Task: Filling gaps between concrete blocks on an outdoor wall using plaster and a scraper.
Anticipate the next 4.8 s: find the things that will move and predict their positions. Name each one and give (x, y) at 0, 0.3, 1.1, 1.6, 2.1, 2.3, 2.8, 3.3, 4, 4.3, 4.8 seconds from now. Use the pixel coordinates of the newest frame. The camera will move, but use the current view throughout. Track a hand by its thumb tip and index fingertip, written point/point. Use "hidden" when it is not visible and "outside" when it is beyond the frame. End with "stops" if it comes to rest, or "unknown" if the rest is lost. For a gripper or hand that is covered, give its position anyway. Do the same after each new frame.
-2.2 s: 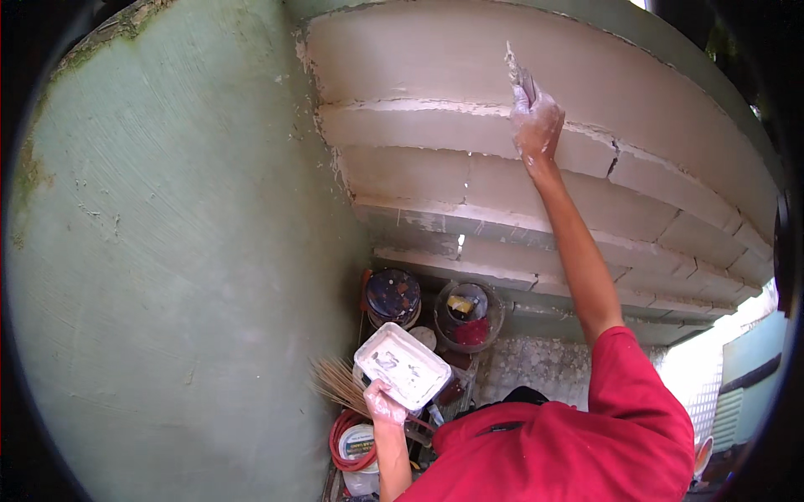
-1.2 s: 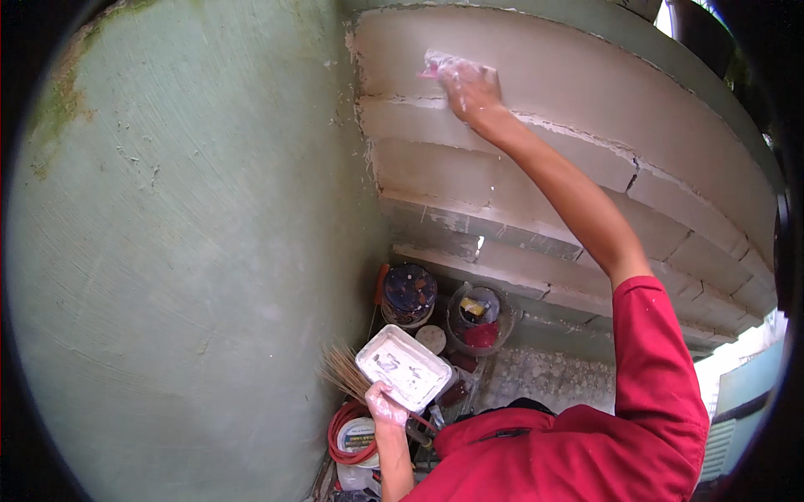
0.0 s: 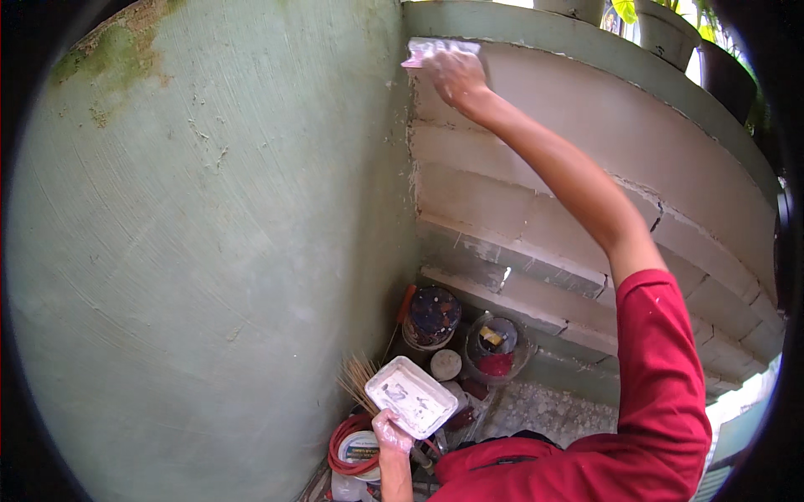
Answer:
white rectangular plastic plaster tray: (411, 397) (416, 392) (416, 401) (424, 404) (433, 414) stops
plaster-covered red scraper: (437, 51) (444, 92) (449, 111) (459, 121) (464, 126) (451, 140) (474, 142) (459, 112) (496, 148) (490, 133) (505, 127)
left hand: (395, 413)/(401, 386) (398, 411)/(403, 383) (398, 420)/(404, 393) (405, 425)/(411, 397) (413, 434)/(419, 407) (412, 432)/(419, 405) (415, 429)/(423, 401) (418, 429)/(426, 402) (418, 432)/(427, 406) (417, 430)/(428, 406) (411, 430)/(422, 403)
right hand: (436, 72)/(433, 69) (431, 103)/(439, 107) (432, 118)/(438, 118) (432, 138)/(434, 135) (444, 136)/(446, 136) (440, 145)/(443, 144) (458, 153)/(459, 151) (440, 132)/(439, 134) (488, 161)/(481, 153) (490, 150)/(482, 142) (501, 138)/(498, 127)

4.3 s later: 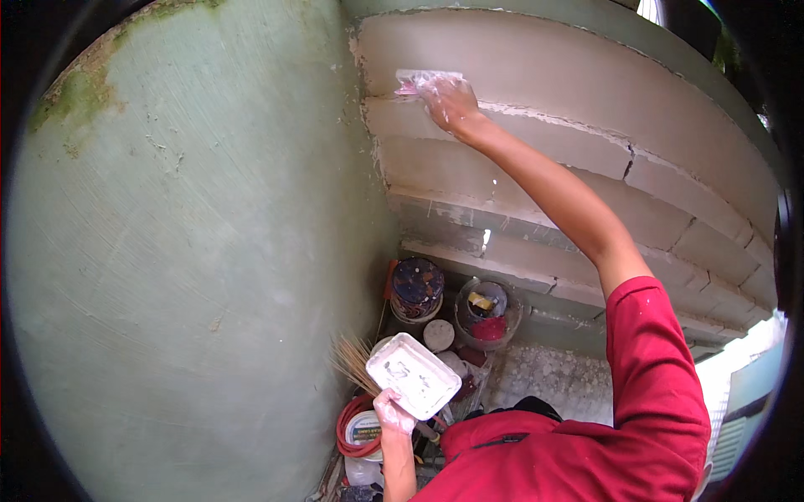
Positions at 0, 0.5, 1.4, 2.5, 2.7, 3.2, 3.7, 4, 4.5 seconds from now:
white rectangular plastic plaster tray: (413, 375) (408, 371) (392, 378) (493, 338) (497, 342) (484, 335) stops
plaster-covered red scraper: (423, 82) (439, 75) (362, 46) (529, 323) (530, 333) (515, 327) (514, 316) (518, 321) (517, 315)
left hand: (393, 394)/(400, 367) (386, 394)/(393, 365) (378, 400)/(379, 371) (480, 354)/(478, 327) (484, 357)/(484, 329) (472, 353)/(472, 321) (473, 354)/(474, 320) (476, 350)/(481, 315) (470, 349)/(480, 315)
right hand: (425, 98)/(417, 92) (435, 85)/(432, 76) (361, 56)/(368, 53) (540, 326)/(537, 311) (541, 334)/(535, 315) (525, 329)/(522, 309) (527, 318)/(522, 299) (529, 321)/(522, 305) (520, 314)/(518, 306)

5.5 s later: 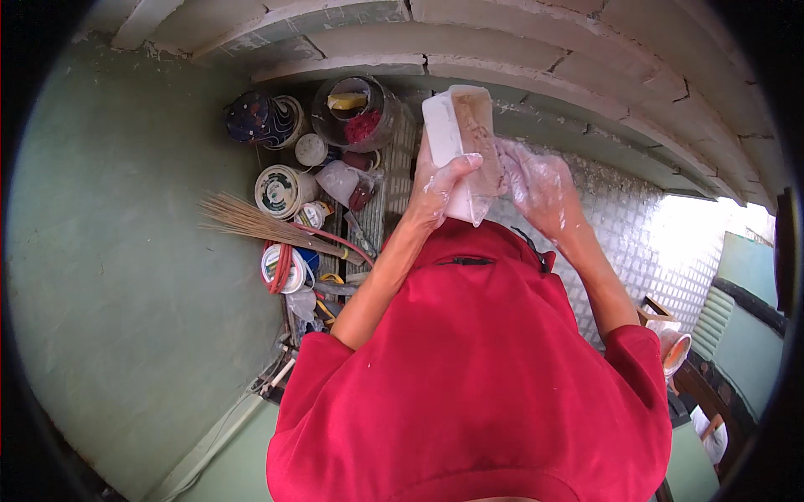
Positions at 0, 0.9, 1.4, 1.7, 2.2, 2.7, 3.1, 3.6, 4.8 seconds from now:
white rectangular plastic plaster tray: (462, 148) (435, 148) (414, 149) (411, 139) (343, 129) (223, 135) (152, 150) (180, 141) (200, 151)
plaster-covered red scraper: (499, 166) (475, 153) (467, 150) (464, 141) (414, 116) (228, 81) (161, 97) outside outside
left hand: (474, 163)/(457, 121) (452, 161)/(428, 126) (384, 156)/(414, 131) (383, 141)/(422, 119) (301, 132)/(347, 103) unknown
right hand: (516, 166)/(506, 146) (478, 150)/(474, 151) (481, 139)/(472, 137) (484, 127)/(468, 122) (418, 100)/(403, 93) (234, 93)/(233, 66) (164, 110)/(166, 84) (209, 17)/outside outside

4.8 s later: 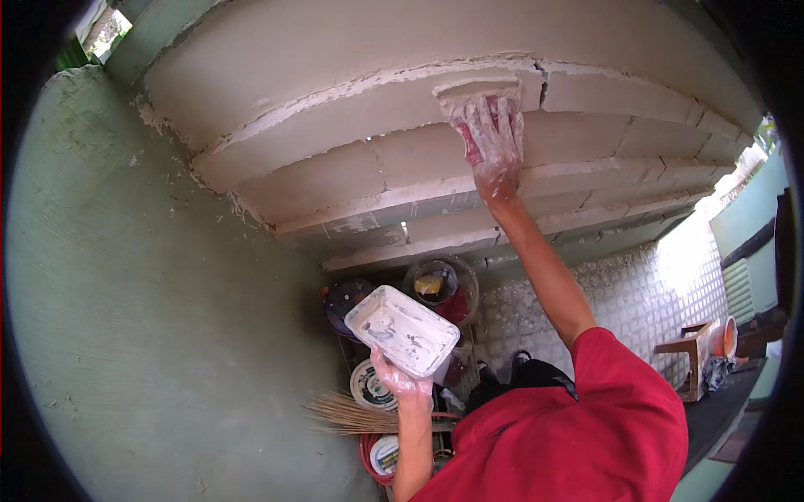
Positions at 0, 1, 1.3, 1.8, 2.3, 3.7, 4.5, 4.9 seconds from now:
white rectangular plastic plaster tray: (402, 330) (400, 330) (400, 333) (377, 344) (390, 334) (403, 318) (378, 337) (380, 336)
plaster-covered red scraper: (479, 109) (505, 99) (526, 97) (411, 92) (340, 108) (528, 92) (380, 99) (335, 107)
left hand: (371, 344)/(383, 315) (368, 346)/(381, 316) (367, 349)/(380, 320) (348, 362)/(356, 330) (358, 354)/(367, 323) (368, 335)/(381, 306) (348, 357)/(357, 326) (352, 360)/(358, 330)
right hand: (469, 135)/(470, 109) (508, 131)/(504, 107) (521, 118)/(527, 114) (426, 125)/(425, 102) (357, 144)/(350, 112) (522, 110)/(524, 102) (391, 128)/(393, 112) (353, 133)/(344, 111)

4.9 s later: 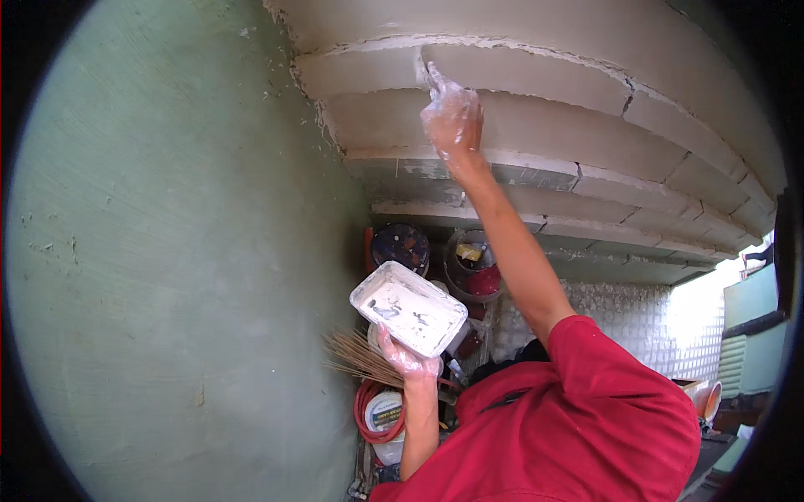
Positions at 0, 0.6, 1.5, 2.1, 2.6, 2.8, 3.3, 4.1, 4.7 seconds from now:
white rectangular plastic plaster tray: (408, 309) (420, 302) hidden hidden (402, 326) (400, 328) (399, 330) (400, 318) (395, 326)
plaster-covered red scraper: (426, 70) (438, 64) (512, 72) (379, 72) (360, 59) (362, 68) (373, 62) (367, 54) (380, 56)
left hand: (376, 326)/(387, 297) (390, 318)/(401, 290) unknown
right hand: (438, 101)/(434, 77) (438, 87)/(425, 63) (510, 82)/(518, 66) (382, 95)/(374, 61) (346, 85)/(342, 74) (349, 95)/(353, 88) (388, 83)/(378, 63) (359, 77)/(372, 49) (379, 70)/(366, 55)

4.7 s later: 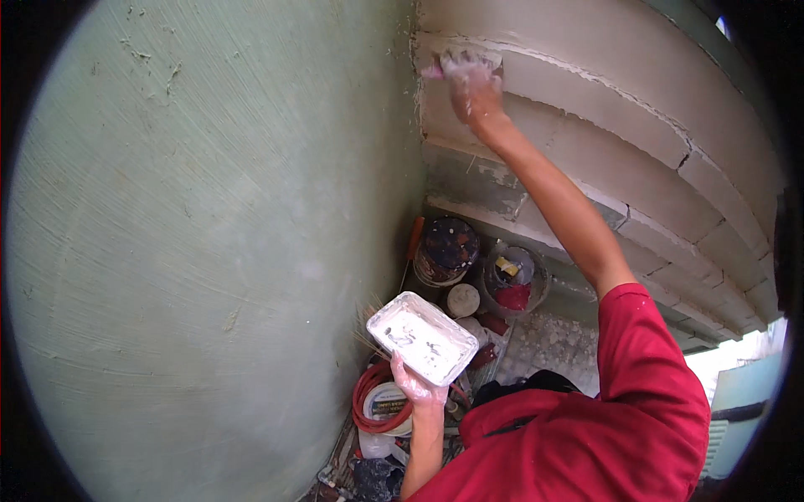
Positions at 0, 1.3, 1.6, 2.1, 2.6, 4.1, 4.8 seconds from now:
white rectangular plastic plaster tray: (422, 338) (414, 338) (412, 340) (408, 340) (416, 345) (519, 335) (535, 324)
plaster-covered red scraper: (460, 65) (536, 77) (475, 62) (427, 63) (554, 174) (682, 163) (700, 195)
left hand: (391, 353)/(403, 325) (378, 356)/(391, 325) (377, 357)/(391, 326) (372, 357)/(385, 323) (375, 358)/(392, 321) (491, 334)/(499, 307) (513, 318)/(517, 299)
right hand: (456, 80)/(445, 61) (538, 100)/(534, 69) (481, 80)/(484, 52) (422, 83)/(417, 63) (560, 183)/(560, 170) (678, 180)/(678, 151) (698, 207)/(701, 181)

